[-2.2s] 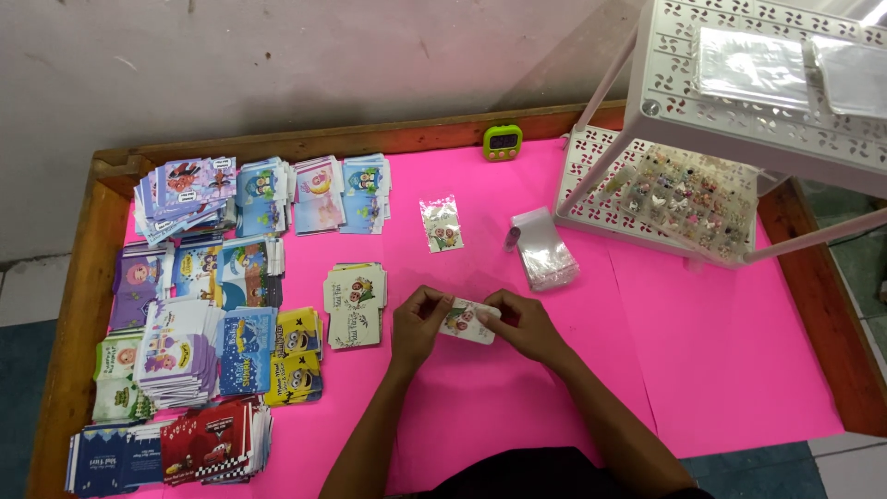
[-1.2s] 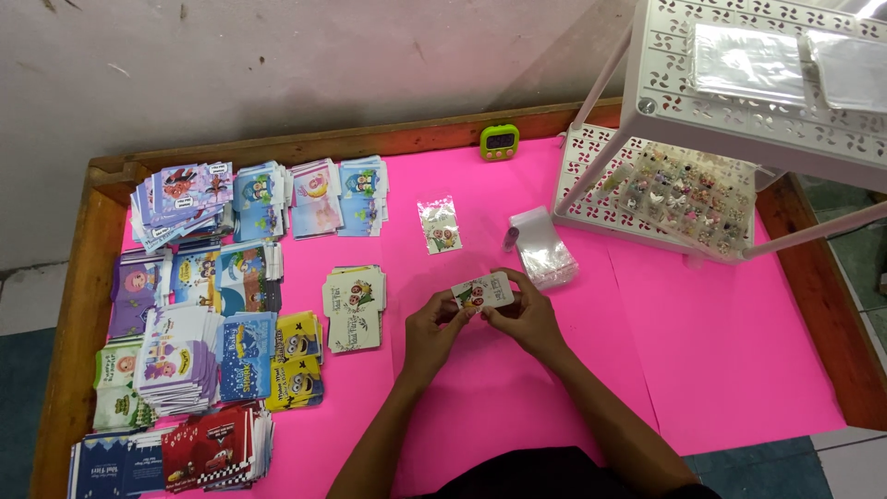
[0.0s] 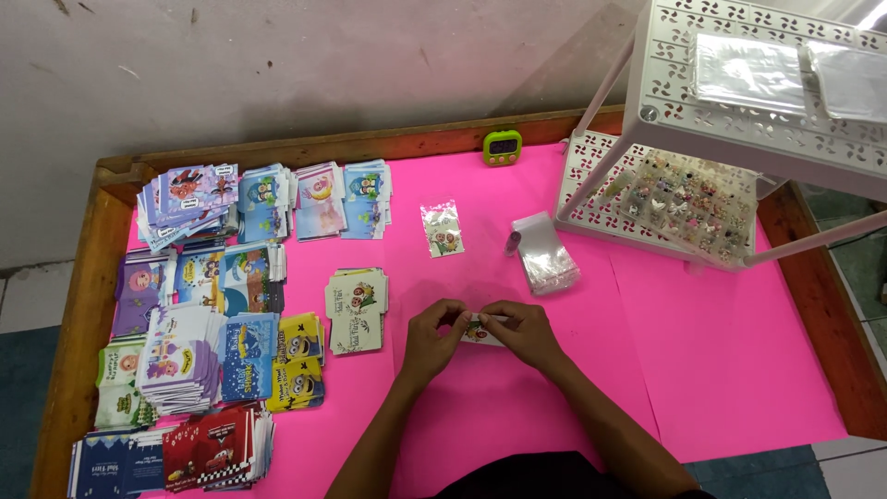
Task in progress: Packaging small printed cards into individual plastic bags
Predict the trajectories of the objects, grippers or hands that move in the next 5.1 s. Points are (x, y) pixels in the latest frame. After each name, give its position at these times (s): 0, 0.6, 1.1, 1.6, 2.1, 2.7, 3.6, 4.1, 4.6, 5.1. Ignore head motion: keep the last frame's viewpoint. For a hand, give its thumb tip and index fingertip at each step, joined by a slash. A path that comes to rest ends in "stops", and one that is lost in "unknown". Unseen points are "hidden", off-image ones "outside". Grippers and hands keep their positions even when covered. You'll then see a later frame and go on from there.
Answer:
small folded cream printed card: (482, 330) (490, 336) (493, 341) (495, 342) (490, 337) (465, 324) (483, 297) (484, 295) (472, 291) (482, 302)
left hand: (468, 313)/(469, 313) (475, 320)/(480, 316) (477, 323)/(481, 316) (478, 322)/(482, 317) (473, 315)/(477, 318) (445, 298)/(449, 303) (476, 311)/(459, 284) (476, 315)/(458, 284) (465, 308)/(442, 276) (471, 318)/(455, 285)
right hand: (482, 314)/(477, 313) (482, 316)/(483, 312) (482, 322)/(485, 319) (483, 325)/(486, 321) (480, 325)/(480, 320) (489, 321)/(492, 318) (481, 320)/(494, 275) (491, 319)/(500, 278) (528, 285)/(534, 259) (559, 261)/(563, 257)

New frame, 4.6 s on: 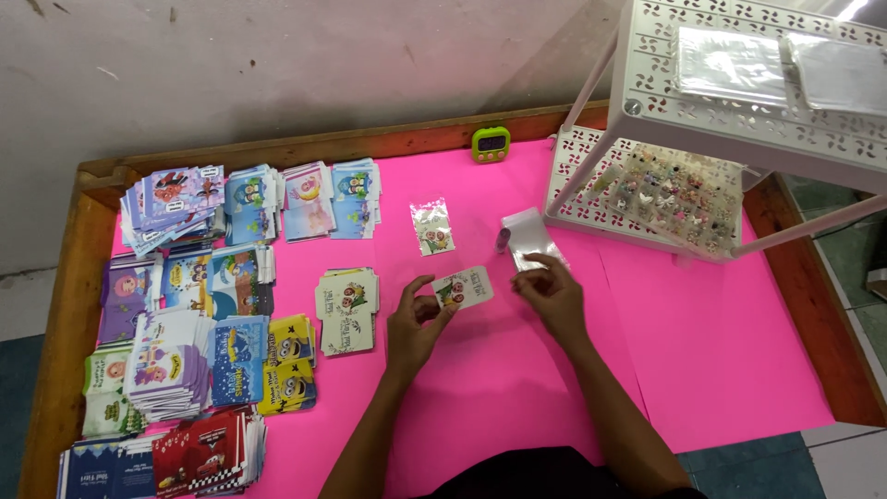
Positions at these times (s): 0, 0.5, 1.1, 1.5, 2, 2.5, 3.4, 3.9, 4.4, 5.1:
small folded cream printed card: (463, 290) (473, 301) (487, 306) (481, 307) (479, 307) (482, 308) (483, 308) (467, 295) (463, 297) (470, 296)
small clear plastic bag: (532, 244) (532, 244) (531, 249) (482, 279) (430, 283) (437, 285) (438, 284) (435, 285) (459, 295) (472, 298)
left hand: (456, 307)/(432, 276) (462, 317)/(445, 285) (483, 326)/(483, 304) (484, 328)/(476, 300) (437, 296)/(432, 283) (436, 296)/(435, 283) (456, 305)/(451, 288) (438, 297)/(432, 279) (462, 305)/(451, 290) (450, 301)/(448, 297)
right hand: (518, 282)/(524, 257) (548, 258)/(552, 254) (551, 259)/(553, 257) (500, 296)/(502, 295) (484, 309)/(490, 286) (490, 300)/(495, 291) (490, 300)/(493, 289) (490, 302)/(489, 296) (488, 304)/(488, 297) (487, 309)/(494, 303)

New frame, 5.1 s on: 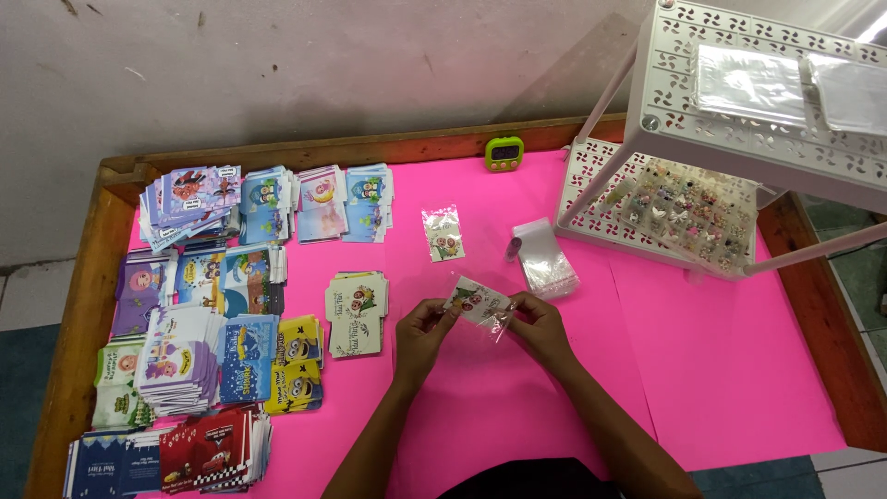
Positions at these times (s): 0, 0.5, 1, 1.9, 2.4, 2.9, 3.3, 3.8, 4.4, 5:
small clear plastic bag: (481, 306) (485, 305) (488, 307) (468, 294) (476, 286) (475, 288) (476, 286) (479, 285) (480, 285) (469, 297)
right hand: (495, 317)/(501, 312) (496, 312)/(505, 309) (494, 312)/(501, 307) (524, 290)/(503, 289) (489, 315)/(489, 314) (491, 315)/(491, 315) (491, 315)/(492, 316) (492, 314)/(495, 314) (494, 313)/(497, 314) (487, 320)/(490, 319)

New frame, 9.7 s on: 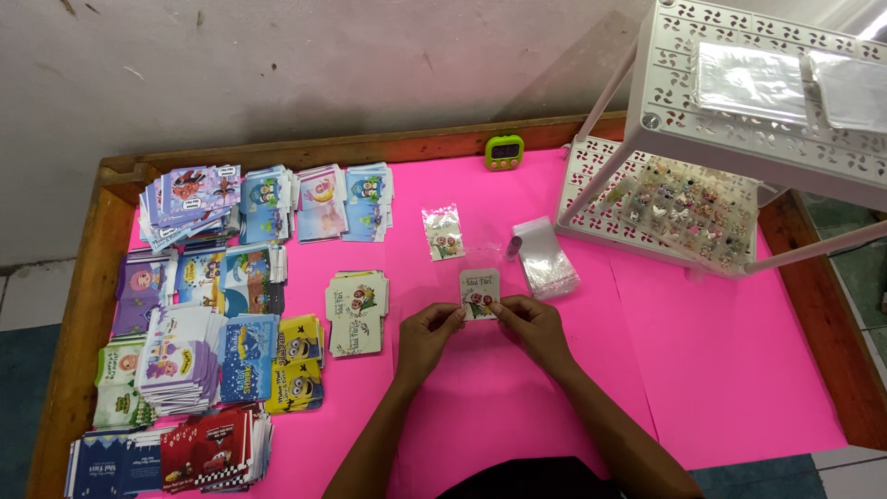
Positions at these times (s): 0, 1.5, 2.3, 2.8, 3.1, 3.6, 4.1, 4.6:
small folded cream printed card: (480, 295) (469, 299) (451, 290) (439, 236) stops
small clear plastic bag: (480, 284) (468, 288) (450, 281) (437, 231) stops
left hand: (462, 312)/(464, 310) (430, 302)/(437, 309) (435, 302)/(442, 319) (458, 314)/(457, 330) (457, 314)/(458, 327) (454, 312)/(455, 324) (391, 290)/(377, 287) (383, 297)/(366, 293)
right hand: (492, 309)/(492, 310) (485, 320)/(487, 311) (461, 312)/(472, 291) (447, 252)/(460, 240) (448, 253)/(456, 241) (452, 252)/(460, 242) (458, 291)/(462, 277) (469, 326)/(471, 311)

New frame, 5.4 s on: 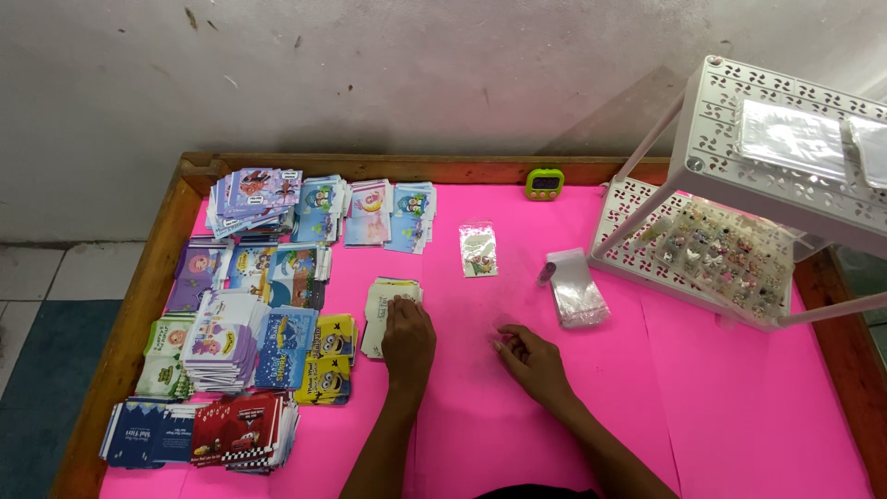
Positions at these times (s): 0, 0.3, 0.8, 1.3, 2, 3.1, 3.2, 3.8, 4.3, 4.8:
unfolded cream printed card with white back: (387, 310) (446, 296) (497, 348) (493, 333) (490, 329) stops
small purple glue stick: (546, 273) (546, 273) (546, 273) (546, 273) (546, 274) (543, 351) (544, 351) (542, 351) (536, 345) (525, 329)
left hand: (419, 305)/(409, 304) (454, 308)/(452, 310) (477, 320)/(476, 335) (471, 314)/(455, 291) (506, 347)/(507, 327) (499, 345)/(509, 328) stops
right hand: (498, 346)/(500, 332) (504, 341)/(507, 326) (512, 337)/(509, 335) (513, 334)/(526, 326) (543, 280)/(570, 262) (533, 347)/(539, 337) (536, 347)/(541, 338) (530, 346)/(536, 340) (524, 341)/(532, 334) (514, 324)/(520, 319)

